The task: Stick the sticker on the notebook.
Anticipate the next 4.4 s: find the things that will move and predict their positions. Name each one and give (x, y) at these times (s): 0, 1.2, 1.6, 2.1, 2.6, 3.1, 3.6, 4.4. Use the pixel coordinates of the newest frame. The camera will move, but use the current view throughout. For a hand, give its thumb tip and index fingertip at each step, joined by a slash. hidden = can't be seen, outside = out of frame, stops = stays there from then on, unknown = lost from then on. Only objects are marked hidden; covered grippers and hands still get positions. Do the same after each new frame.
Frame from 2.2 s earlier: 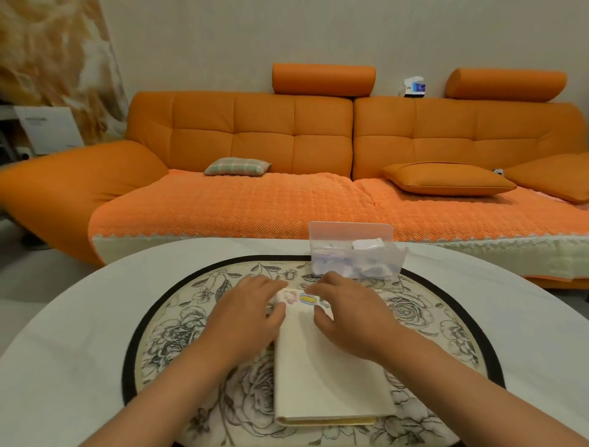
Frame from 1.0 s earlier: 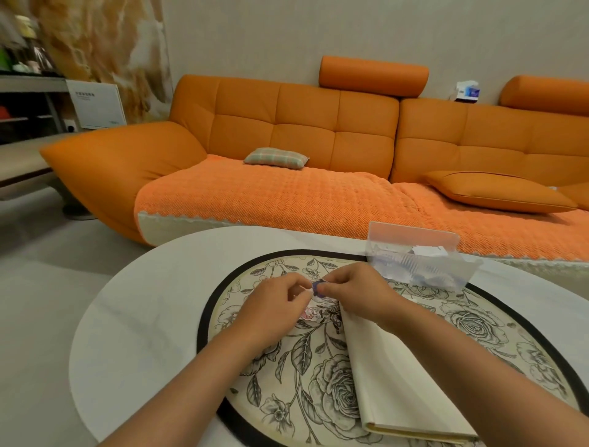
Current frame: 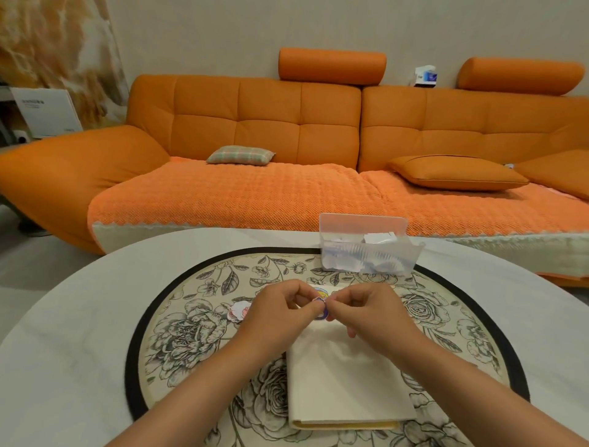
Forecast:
purple cartoon sticker: (321, 308) (312, 296) (313, 297) (315, 300) (312, 297) (317, 291) (318, 294) (319, 287)
left hand: (325, 303)/(325, 300) (317, 291)/(320, 300) (317, 292)/(318, 301) (320, 296)/(321, 302) (320, 293)/(317, 297) (318, 289)/(323, 298) (317, 295)/(321, 306) (317, 288)/(318, 299)
right hand: (327, 303)/(324, 313) (320, 292)/(318, 300) (321, 289)/(319, 301) (324, 293)/(320, 307) (326, 289)/(323, 307) (325, 288)/(321, 297) (322, 292)/(322, 303) (322, 283)/(321, 296)

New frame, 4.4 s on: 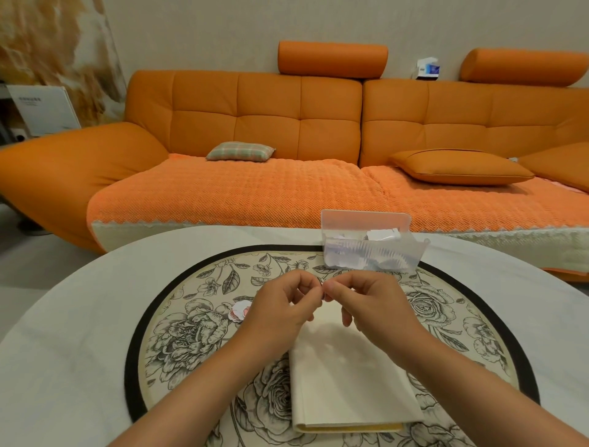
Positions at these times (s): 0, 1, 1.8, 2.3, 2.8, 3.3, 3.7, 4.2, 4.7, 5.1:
purple cartoon sticker: (322, 287) (306, 277) (289, 267) (305, 283) (311, 272) (307, 280) (319, 280) (307, 307) stops
white sticker backing paper: hidden (321, 278) (325, 244) hidden hidden hidden hidden hidden hidden hidden
left hand: (320, 288)/(321, 299) (302, 281)/(302, 290) (283, 269)/(284, 281) (304, 286)/(302, 298) (303, 280)/(305, 286) (296, 284)/(297, 293) (299, 286)/(294, 262) (305, 311)/(303, 271) (304, 300)/(302, 274) (303, 311)/(312, 294)
right hand: (326, 282)/(324, 296) (330, 270)/(331, 285) (326, 237)/(322, 232) (310, 290)/(314, 292) (316, 277)/(314, 282) (319, 272)/(318, 286) (325, 277)/(327, 289) (311, 297)/(323, 314) (306, 303)/(325, 315) (312, 312)/(311, 307)

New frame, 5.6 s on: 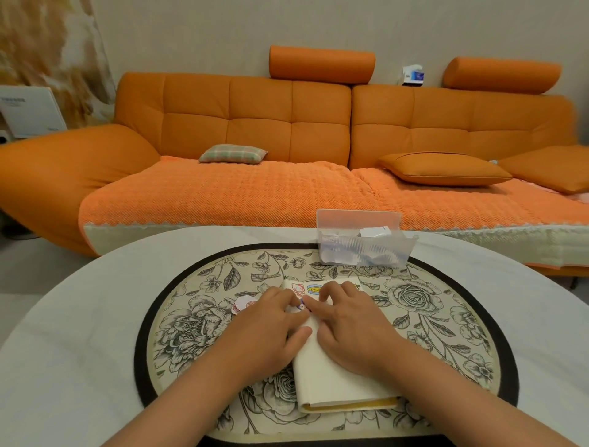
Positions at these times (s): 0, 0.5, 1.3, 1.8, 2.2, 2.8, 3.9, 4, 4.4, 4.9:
pink cartoon sticker: hidden hidden hidden (244, 309) (245, 310) (297, 296) (334, 293) stops
left hand: (311, 326)/(310, 317) (308, 315)/(302, 305) (254, 291)/(257, 266) (248, 307)/(252, 292) (245, 308)/(249, 292) (289, 291)/(297, 285) (334, 288)/(333, 285) (335, 288)/(332, 285) (336, 287)/(336, 287) (328, 285)/(332, 288)
right hand: (320, 317)/(303, 297) (323, 324)/(316, 315) (291, 299)/(279, 280) (245, 306)/(246, 300) (247, 310)/(250, 312) (299, 301)/(290, 286) (342, 284)/(340, 287) (342, 286)/(341, 292) (342, 286)/(340, 294) (336, 286)/(338, 291)

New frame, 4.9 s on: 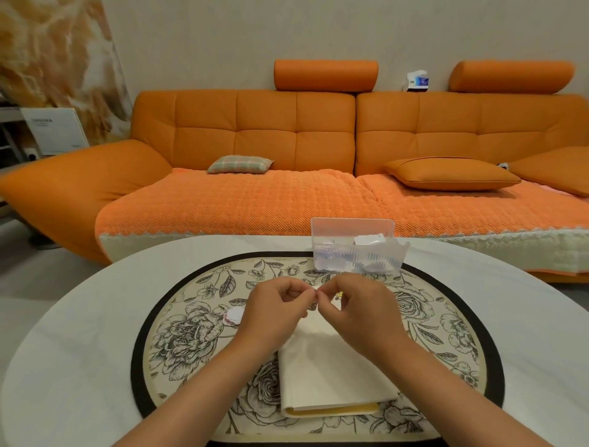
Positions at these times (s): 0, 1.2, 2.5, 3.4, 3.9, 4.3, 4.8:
pink cartoon sticker: (314, 300) (314, 293) (314, 283) (320, 292) (316, 282) (317, 289) (295, 280)
left hand: (312, 292)/(316, 295) (312, 288)/(314, 291) (313, 280)/(313, 280) (315, 287)/(318, 298) (314, 285)/(316, 295) (310, 287)/(315, 294) (288, 280)/(289, 289)
right hand: (319, 293)/(321, 298) (317, 284)/(315, 296) (323, 276)/(316, 297) (322, 285)/(318, 292) (319, 280)/(313, 291) (318, 282)/(315, 292) (322, 274)/(319, 285)

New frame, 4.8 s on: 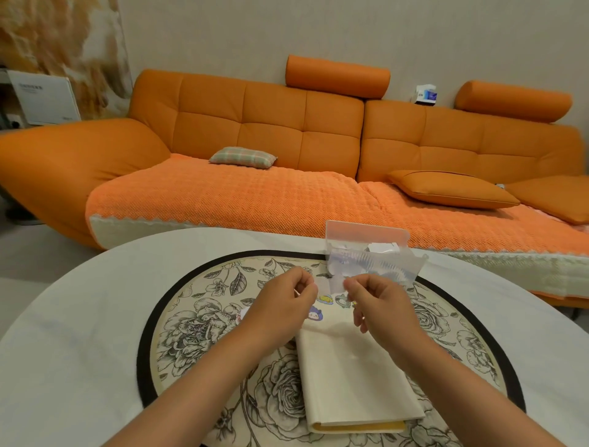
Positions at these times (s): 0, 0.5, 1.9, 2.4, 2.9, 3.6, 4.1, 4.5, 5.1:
pink cartoon sticker: (321, 285) (299, 271) (341, 296) (339, 299) (351, 294) (333, 312) (333, 316) stops
white sticker backing paper: (338, 285) (352, 243) hidden hidden hidden hidden hidden hidden hidden
left hand: (313, 284)/(315, 293) (292, 271)/(294, 287) (334, 295)/(334, 307) (332, 296)/(332, 310) (312, 291)/(318, 284) (324, 317)/(323, 291) (327, 323)/(337, 314) (332, 327)/(338, 302) (337, 331)/(326, 318)
right hand: (347, 280)/(343, 291) (353, 236)/(356, 229) (340, 300)/(336, 305) (340, 291)/(344, 300) (354, 282)/(359, 298) (330, 304)/(341, 320) (330, 310)/(339, 290) (341, 331)/(335, 330) (342, 332)/(330, 310)

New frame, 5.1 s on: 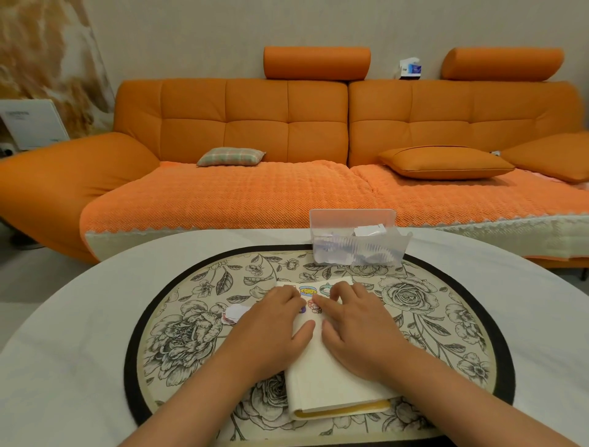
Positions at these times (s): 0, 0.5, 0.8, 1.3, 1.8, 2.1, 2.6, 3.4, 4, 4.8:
red and white cartoon sticker: (235, 313) (235, 313) (235, 313) (235, 313) (235, 313) (235, 313) (232, 320) (297, 297) (325, 295) (326, 288)
left hand: (317, 318)/(309, 306) (315, 325)/(311, 300) (318, 328)/(306, 297) (307, 323)/(303, 292) (270, 305)/(265, 272) (226, 313)/(231, 288) (231, 320)/(234, 308) (296, 298)/(295, 294) (319, 289)/(323, 287) (330, 284)/(328, 281)
right hand: (325, 318)/(315, 298) (325, 321)/(314, 299) (326, 325)/(322, 313) (327, 323)/(318, 305) (295, 311)/(285, 290) (243, 313)/(237, 294) (238, 312)/(236, 312) (294, 296)/(294, 294) (333, 286)/(329, 290) (335, 283)/(332, 286)

